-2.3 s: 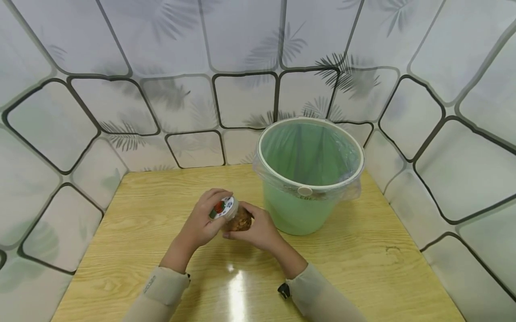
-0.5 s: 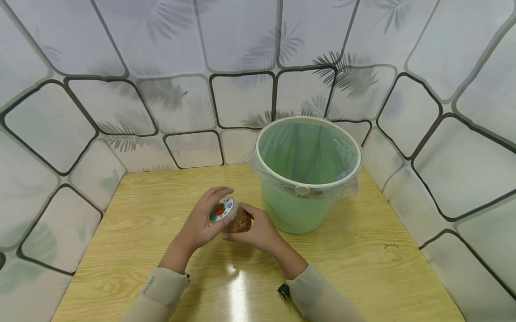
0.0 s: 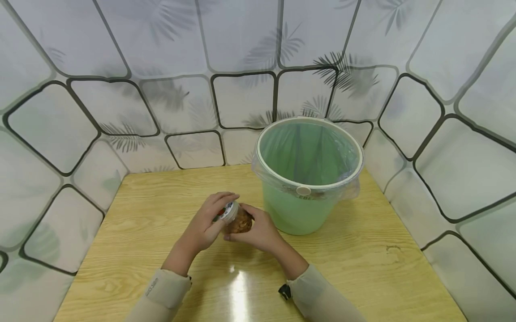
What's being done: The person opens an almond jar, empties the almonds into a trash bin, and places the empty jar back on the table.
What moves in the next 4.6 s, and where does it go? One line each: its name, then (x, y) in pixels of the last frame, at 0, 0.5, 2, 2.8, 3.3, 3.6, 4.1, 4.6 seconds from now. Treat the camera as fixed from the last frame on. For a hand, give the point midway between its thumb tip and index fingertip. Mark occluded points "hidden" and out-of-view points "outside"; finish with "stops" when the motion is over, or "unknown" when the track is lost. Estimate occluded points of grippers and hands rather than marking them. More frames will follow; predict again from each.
round jar lid with red and white label: (224, 212) (224, 210) (220, 211) (203, 208) (197, 212) (192, 215) (184, 221) (181, 224)
left hand: (234, 206) (236, 204) (233, 202) (216, 201) (208, 205) (203, 209) (192, 216) (187, 222)
right hand: (229, 218) (228, 219) (228, 221) (232, 218) (235, 216) (236, 215) (240, 214) (241, 214)

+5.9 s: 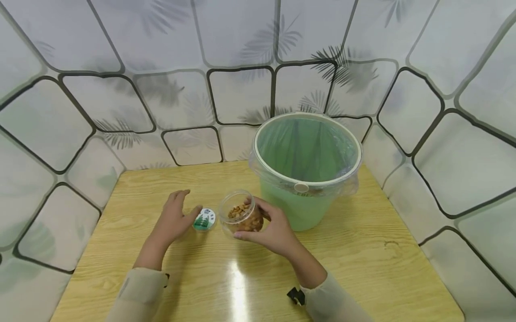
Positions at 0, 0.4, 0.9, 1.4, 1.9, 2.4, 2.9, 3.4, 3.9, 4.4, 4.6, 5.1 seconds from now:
clear plastic almond jar: (243, 214) (247, 216) (254, 218) (257, 219) (262, 220) (270, 222) (274, 224) (287, 217) (306, 208) (315, 200) (318, 197) (333, 188)
left hand: (196, 197) (219, 178) (241, 159) (271, 150) unknown
right hand: (240, 214) (244, 215) (251, 218) (256, 220) (261, 221) (267, 224) (273, 225) (286, 221) (303, 213) (312, 203) (315, 200) (330, 190)

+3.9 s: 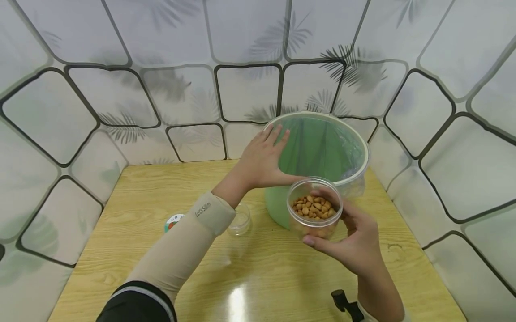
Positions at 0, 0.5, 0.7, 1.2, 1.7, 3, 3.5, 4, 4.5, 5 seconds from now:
clear plastic almond jar: (314, 209) (324, 201) (327, 199) (343, 190) (364, 178) (387, 131) (390, 126) (390, 123) (381, 122) (375, 123)
right hand: (311, 214) (321, 204) (324, 201) (340, 191) (360, 178) (378, 136) (380, 129) (380, 123) (376, 121) (372, 122)

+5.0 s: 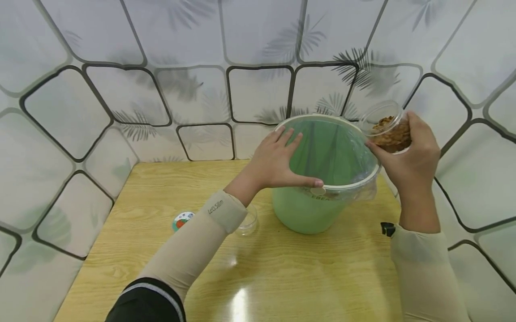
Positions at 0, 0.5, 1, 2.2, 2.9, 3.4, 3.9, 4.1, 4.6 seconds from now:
clear plastic almond jar: (388, 128) (383, 128) (378, 128) (374, 130) stops
right hand: (385, 127) (383, 128) (379, 126) (378, 128) stops

